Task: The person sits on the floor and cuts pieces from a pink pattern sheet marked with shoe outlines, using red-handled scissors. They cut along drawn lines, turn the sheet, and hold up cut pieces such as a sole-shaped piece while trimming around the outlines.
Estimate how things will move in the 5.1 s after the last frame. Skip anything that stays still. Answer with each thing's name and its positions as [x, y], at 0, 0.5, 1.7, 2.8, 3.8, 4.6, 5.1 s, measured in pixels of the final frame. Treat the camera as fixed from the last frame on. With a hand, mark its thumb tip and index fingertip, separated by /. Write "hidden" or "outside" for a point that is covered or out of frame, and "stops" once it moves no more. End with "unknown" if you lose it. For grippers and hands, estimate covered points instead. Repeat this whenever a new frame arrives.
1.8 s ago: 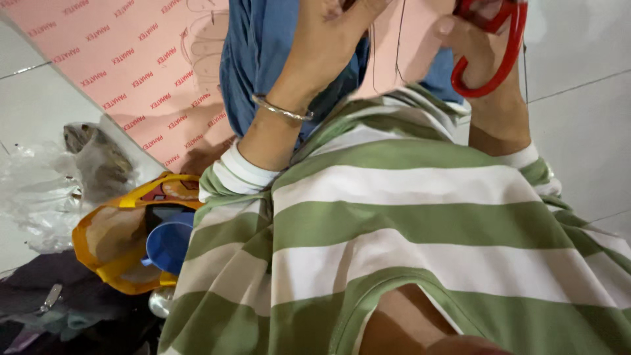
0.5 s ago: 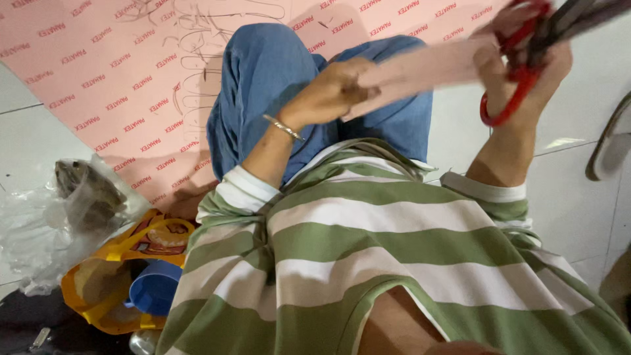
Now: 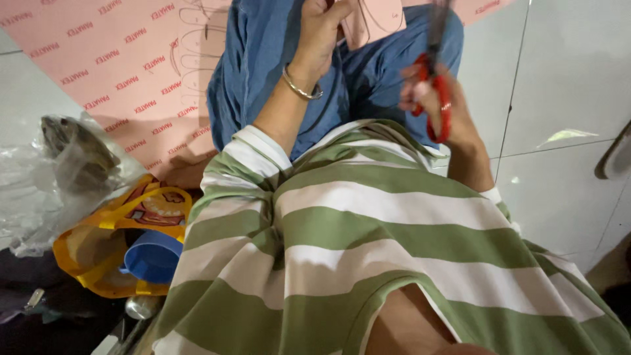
red-handled scissors: [432, 64] [408, 88] [513, 60] [409, 85] [420, 99] stops
pink pattern piece with sole outlines: [375, 15] [380, 32] [427, 43] [390, 38] [405, 51] [419, 56] [406, 61]
left hand: outside/[348, 1] [347, 14]/[349, 17] [354, 10]/[336, 3] [380, 30]/[378, 42] [394, 46]/[390, 56] [408, 67]/[399, 70] [388, 56]/[384, 69]
right hand: [418, 84]/[410, 73] [408, 112]/[393, 100] [467, 87]/[472, 64] [396, 131]/[391, 76] [431, 144]/[396, 109] [397, 128]/[394, 112] [399, 131]/[403, 124]

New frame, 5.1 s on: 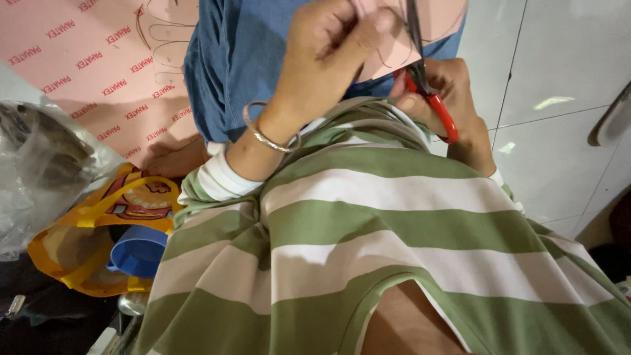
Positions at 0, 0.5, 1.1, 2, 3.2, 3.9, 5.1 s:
red-handled scissors: [419, 74] [424, 84] [424, 92] [416, 90] [414, 93] [424, 96] [425, 94]
pink pattern piece with sole outlines: [409, 25] [412, 31] [414, 36] [400, 29] [394, 32] [406, 41] [400, 46]
left hand: [389, 19]/[384, 35] [400, 33]/[396, 35] [398, 38]/[405, 43] [386, 28]/[388, 38] [367, 16]/[370, 32] [390, 41]/[388, 46] [385, 40]/[388, 54]
right hand: [399, 104]/[400, 96] [397, 118]/[394, 99] [389, 110]/[384, 90] [387, 101]/[386, 89] [387, 108]/[387, 105] [384, 103]/[385, 74] [379, 106]/[377, 83]

